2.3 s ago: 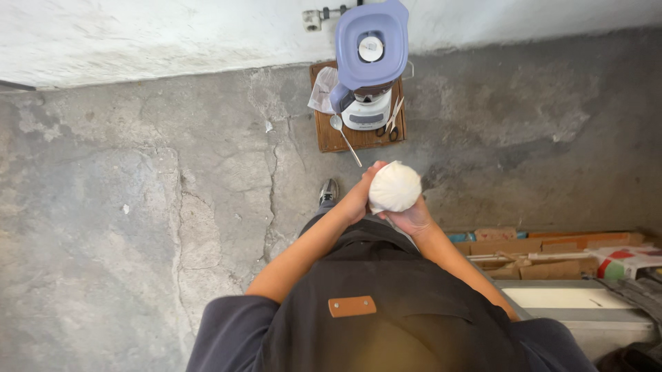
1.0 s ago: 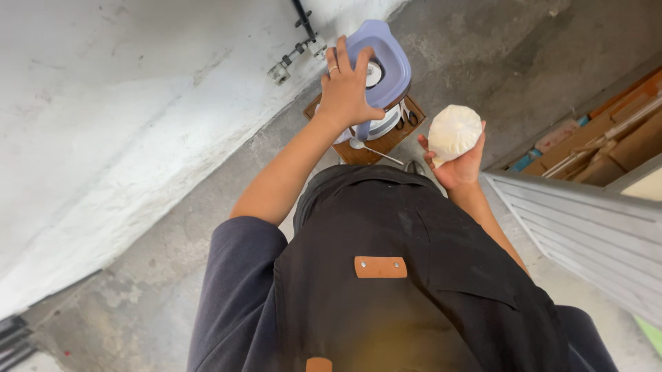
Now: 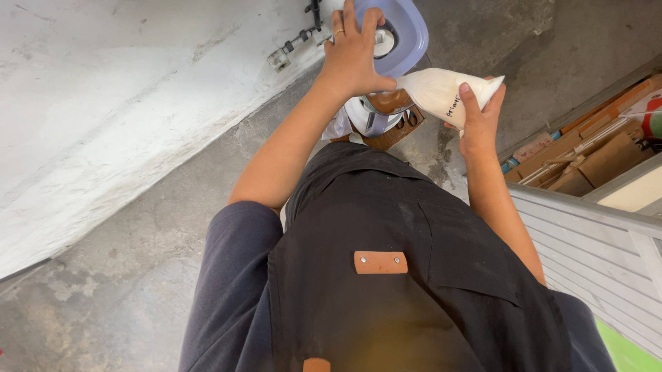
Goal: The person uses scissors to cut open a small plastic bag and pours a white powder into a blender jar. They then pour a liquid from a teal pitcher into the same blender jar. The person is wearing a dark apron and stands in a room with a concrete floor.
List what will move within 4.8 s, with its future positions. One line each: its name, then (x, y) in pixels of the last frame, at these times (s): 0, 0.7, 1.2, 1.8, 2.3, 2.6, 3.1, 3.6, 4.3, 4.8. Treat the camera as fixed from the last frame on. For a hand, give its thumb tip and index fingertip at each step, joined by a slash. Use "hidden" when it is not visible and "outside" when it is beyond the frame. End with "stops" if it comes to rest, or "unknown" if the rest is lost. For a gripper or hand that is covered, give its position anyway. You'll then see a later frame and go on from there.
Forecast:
small plastic bag of white powder: (445, 95) (448, 98) (448, 96) (445, 94) (443, 88) (441, 87) (436, 85) (427, 81) (432, 86) (436, 87)
right hand: (466, 86)/(482, 80) (469, 88)/(484, 83) (476, 86)/(483, 82) (474, 79)/(481, 78) (468, 71)/(475, 65) (467, 73)/(472, 68) (457, 66)/(459, 59) (445, 57)/(447, 55) (461, 77)/(441, 75) (449, 79)/(459, 64)

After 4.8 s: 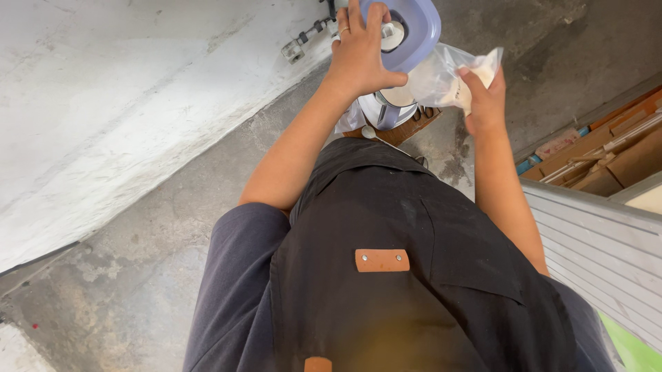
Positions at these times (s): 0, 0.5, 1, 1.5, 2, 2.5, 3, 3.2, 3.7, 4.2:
small plastic bag of white powder: (451, 77) (447, 68) (458, 69) (455, 74) (476, 88) (521, 107) (582, 115) (580, 125) (623, 172) (598, 223)
lavender blender lid: (395, 32) (393, 31) (395, 30) (396, 31) (407, 41) (411, 57) (412, 70) stops
left hand: (395, 78)/(383, 21) (395, 77)/(382, 19) (397, 76)/(385, 18) (397, 80)/(387, 19) (405, 92)/(402, 30) (415, 103)/(407, 25) (531, 132)/(551, 121) (550, 150)/(585, 143) (541, 143)/(542, 137) (505, 145)/(499, 144)
right hand: (464, 69)/(476, 53) (464, 53)/(474, 45) (480, 64)/(483, 54) (464, 81)/(453, 72) (482, 98)/(473, 85) (523, 117)/(512, 100) (573, 103)/(545, 93) (558, 108)/(532, 100) (536, 111)/(502, 121) (499, 139)/(486, 114)

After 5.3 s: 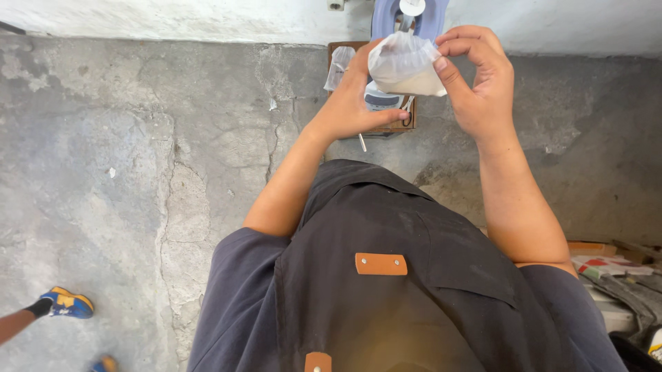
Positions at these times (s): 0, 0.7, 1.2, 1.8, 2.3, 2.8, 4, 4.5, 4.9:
small plastic bag of white powder: (405, 65) (454, 146) (589, 222) outside outside outside outside hidden hidden
teal pitcher with lid: hidden hidden hidden outside outside outside (579, 106) outside (564, 11)
left hand: (406, 116)/(390, 39) (422, 154)/(433, 128) (572, 210)/(574, 205) outside outside outside (526, 173)/(509, 176) (441, 54)/(396, 14) (429, 57)/outside
right hand: (435, 58)/(439, 54) (465, 165)/(469, 160) (580, 251)/(586, 248) (606, 292)/(607, 288) outside outside outside outside outside

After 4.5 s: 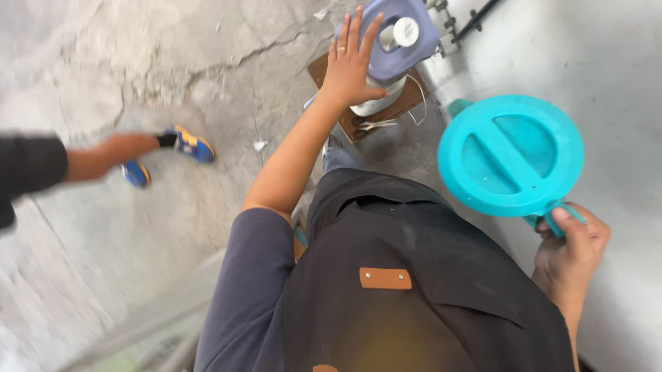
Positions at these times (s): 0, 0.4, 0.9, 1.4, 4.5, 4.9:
lavender blender lid: (394, 37) (394, 37) (401, 20) (404, 6) (398, 2) (398, 3)
teal pitcher with lid: (510, 158) (482, 179) (462, 156) (433, 147) (457, 127) (455, 139)
left hand: (386, 94)/(379, 15) (376, 84)/outside (377, 80)/outside (371, 47)/outside (372, 42)/outside (373, 48)/outside
right hand: (562, 220)/(550, 225) (513, 208)/(508, 210) (469, 178)/(459, 194) (443, 146)/(442, 161) (466, 104)/(481, 125) (477, 146)/(471, 160)

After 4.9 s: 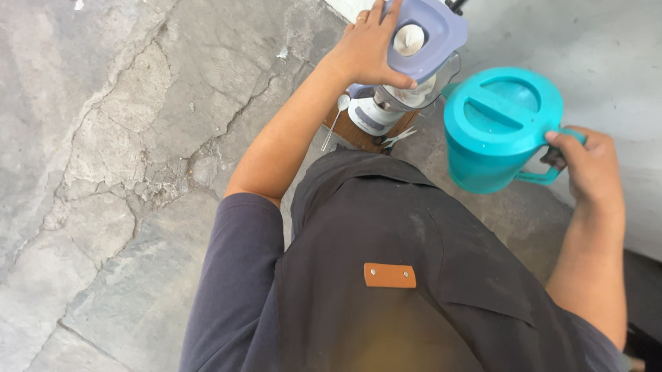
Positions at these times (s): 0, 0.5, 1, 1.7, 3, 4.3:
lavender blender lid: (418, 39) (407, 39) (397, 42) (387, 38) (394, 34) (410, 60)
teal pitcher with lid: (500, 128) (518, 111) (515, 79) (519, 53) (532, 59) (525, 123)
left hand: (406, 87)/outside (408, 87)/(377, 3) (403, 88)/(363, 21) (399, 85)/(351, 14) (405, 81)/(360, 3) (414, 104)/(385, 30)
right hand: (551, 137)/(547, 150) (568, 111)/(569, 126) (537, 61)/(559, 66) (520, 32)/(546, 13) (535, 32)/(577, 29) (573, 145)/(565, 162)

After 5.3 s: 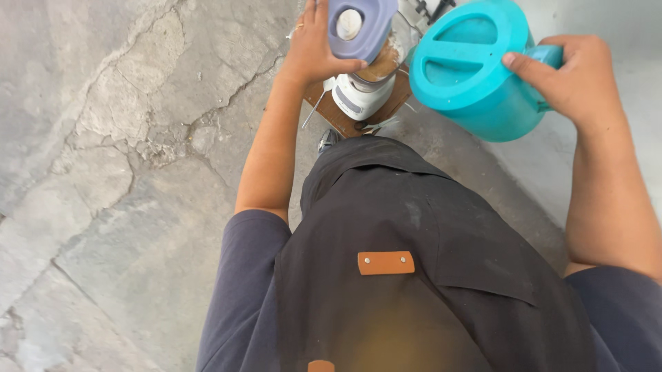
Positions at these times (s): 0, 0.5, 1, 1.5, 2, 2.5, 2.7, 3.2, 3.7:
lavender blender lid: (355, 24) (349, 18) (349, 16) (349, 15) (349, 17) (352, 20) (352, 22) (361, 29) (371, 38)
teal pitcher with lid: (480, 70) (473, 39) (472, 29) (477, 23) (479, 35) (477, 53) (478, 57) (482, 77) (489, 105)
left hand: (360, 65)/outside (356, 63)/outside (355, 61)/outside (356, 61)/outside (356, 63)/outside (356, 61)/outside (356, 63)/outside (362, 71)/outside (374, 82)/outside
right hand: (511, 67)/(534, 85) (475, 13)/(511, 5) (455, 4)/outside outside (469, 4)/outside (523, 30)/(540, 46) (537, 51)/(539, 69) (533, 89)/(533, 111) (529, 122)/(527, 141)

